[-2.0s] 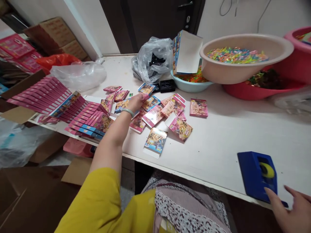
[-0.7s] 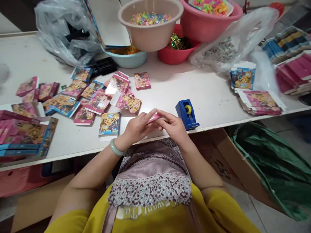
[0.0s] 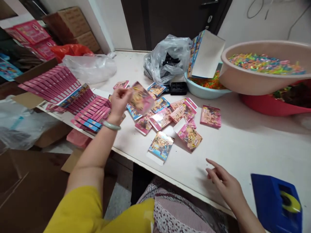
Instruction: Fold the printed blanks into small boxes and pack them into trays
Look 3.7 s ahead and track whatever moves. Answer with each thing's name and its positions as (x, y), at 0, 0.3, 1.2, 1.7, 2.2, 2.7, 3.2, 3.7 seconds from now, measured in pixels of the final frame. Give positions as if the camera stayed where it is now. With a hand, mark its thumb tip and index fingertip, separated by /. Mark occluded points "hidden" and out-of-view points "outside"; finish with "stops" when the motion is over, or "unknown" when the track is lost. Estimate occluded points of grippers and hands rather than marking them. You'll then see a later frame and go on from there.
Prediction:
pink printed box: (141, 98) (127, 91) hidden hidden hidden hidden hidden hidden
pink printed box: (161, 118) (161, 118) (192, 143) (212, 171) (215, 184) (193, 137) (120, 96) hidden
blue printed box: hidden hidden (132, 156) (132, 156) (132, 156) (132, 156) (138, 162) hidden
left hand: (133, 94)/(130, 93) (135, 92)/(131, 86) (193, 149)/(193, 136) (212, 175)/(218, 175) (219, 188)/(242, 185) (182, 131)/(181, 126) (132, 159)/(141, 143) unknown
right hand: (207, 168)/(204, 158) (202, 166)/(199, 160) (292, 230)/(288, 229) outside (237, 196)/(230, 173) (225, 186)/(233, 168) (198, 181)/(195, 171) (167, 159)/(163, 151)

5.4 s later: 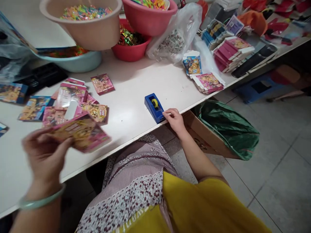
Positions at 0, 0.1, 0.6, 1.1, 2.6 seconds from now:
pink printed box: (82, 133) (101, 126) (116, 130) (115, 126) hidden
pink printed box: (53, 117) (53, 117) (53, 117) (53, 117) (90, 132)
left hand: (81, 136)/(56, 127) (94, 135)/(75, 128) (111, 132)/(111, 129) (114, 134)/(118, 124) (89, 138)/(63, 124)
right hand: (163, 113)/(162, 114) (163, 115)/(163, 116) (148, 127)/(147, 128) (116, 126)/(115, 114) (163, 115)/(163, 117)

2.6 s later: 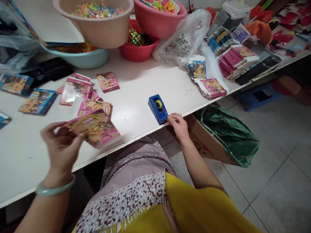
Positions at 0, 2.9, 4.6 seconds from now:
pink printed box: (96, 108) (119, 123) hidden
pink printed box: (76, 93) (76, 93) (69, 94)
left hand: (93, 134)/(69, 119) (113, 128)/(110, 120) (63, 104)/(53, 97)

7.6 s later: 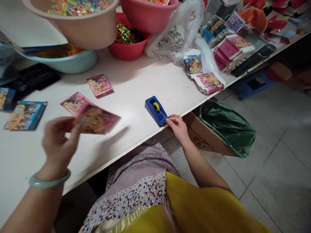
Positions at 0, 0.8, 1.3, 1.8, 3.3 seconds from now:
pink printed box: (97, 120) (117, 127) (86, 125) outside hidden
pink printed box: (75, 104) (75, 104) (75, 104) (75, 104) (121, 135)
left hand: (91, 130)/(83, 122) (113, 132)/(112, 120) (48, 126)/(48, 123) outside (114, 139)/(109, 135)
right hand: (167, 120)/(166, 121) (126, 132)/(121, 126) (108, 126)/(105, 109) (126, 136)/(124, 134) (158, 133)/(155, 133)

